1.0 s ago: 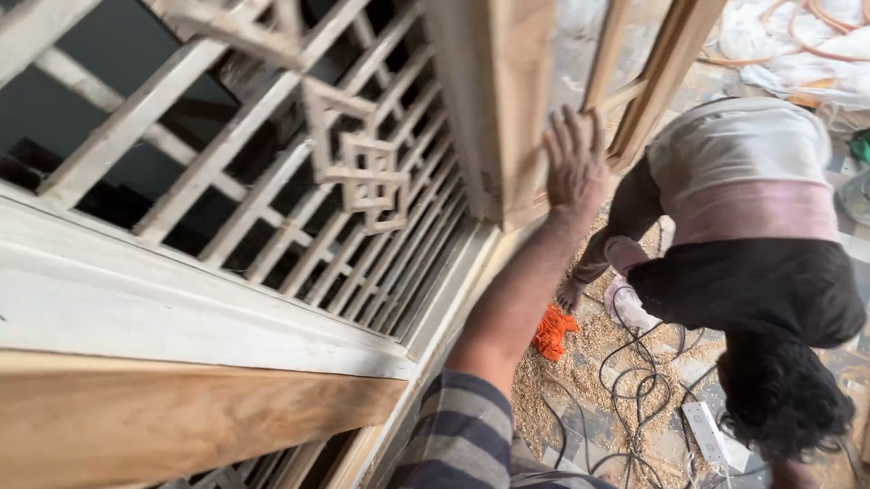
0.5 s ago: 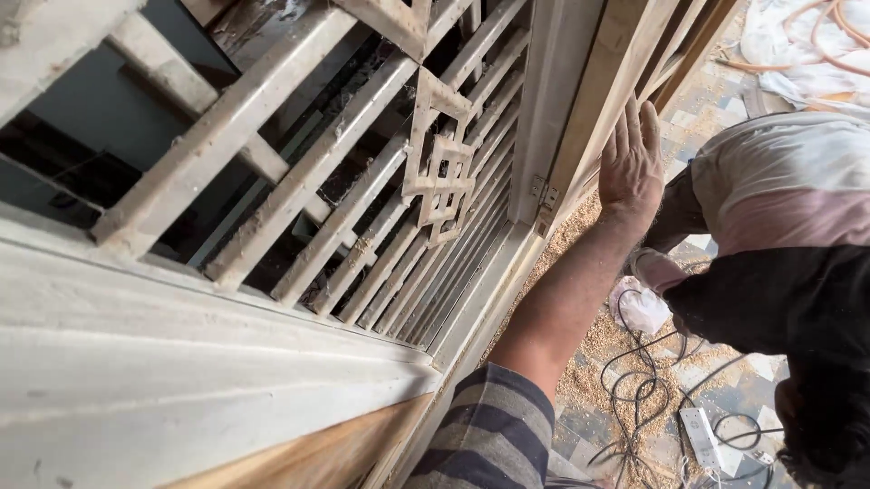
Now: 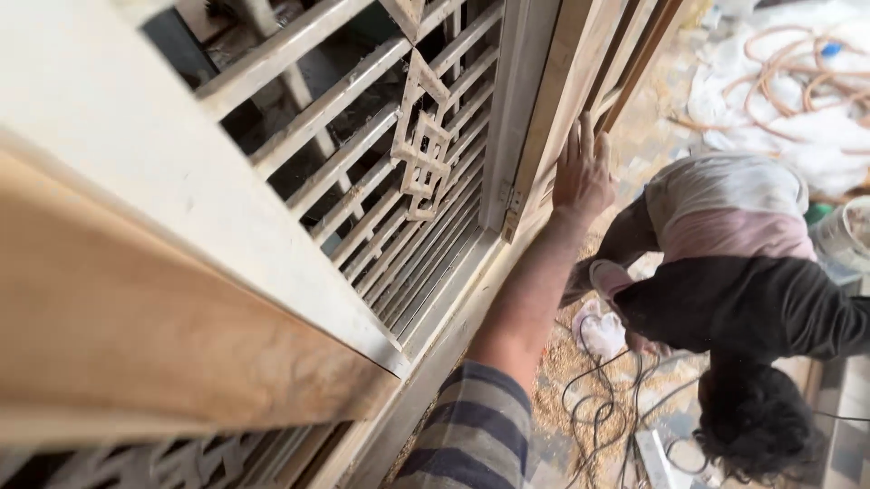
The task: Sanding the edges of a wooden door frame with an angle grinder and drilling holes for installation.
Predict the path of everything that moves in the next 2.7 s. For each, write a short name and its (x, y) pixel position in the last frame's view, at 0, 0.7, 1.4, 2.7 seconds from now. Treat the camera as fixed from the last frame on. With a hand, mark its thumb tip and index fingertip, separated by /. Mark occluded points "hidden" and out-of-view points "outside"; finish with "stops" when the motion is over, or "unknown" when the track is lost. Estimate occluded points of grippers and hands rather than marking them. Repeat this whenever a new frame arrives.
dark green electric drill: hidden (577, 355) (493, 252) (475, 261)
left hand: (606, 177)/(597, 132) (584, 404)/(548, 332) (490, 277)/(476, 248) (470, 276)/(469, 253)
right hand: (601, 273)/(623, 295) (570, 381)/(579, 356) (486, 313)/(519, 256) (471, 314)/(503, 266)

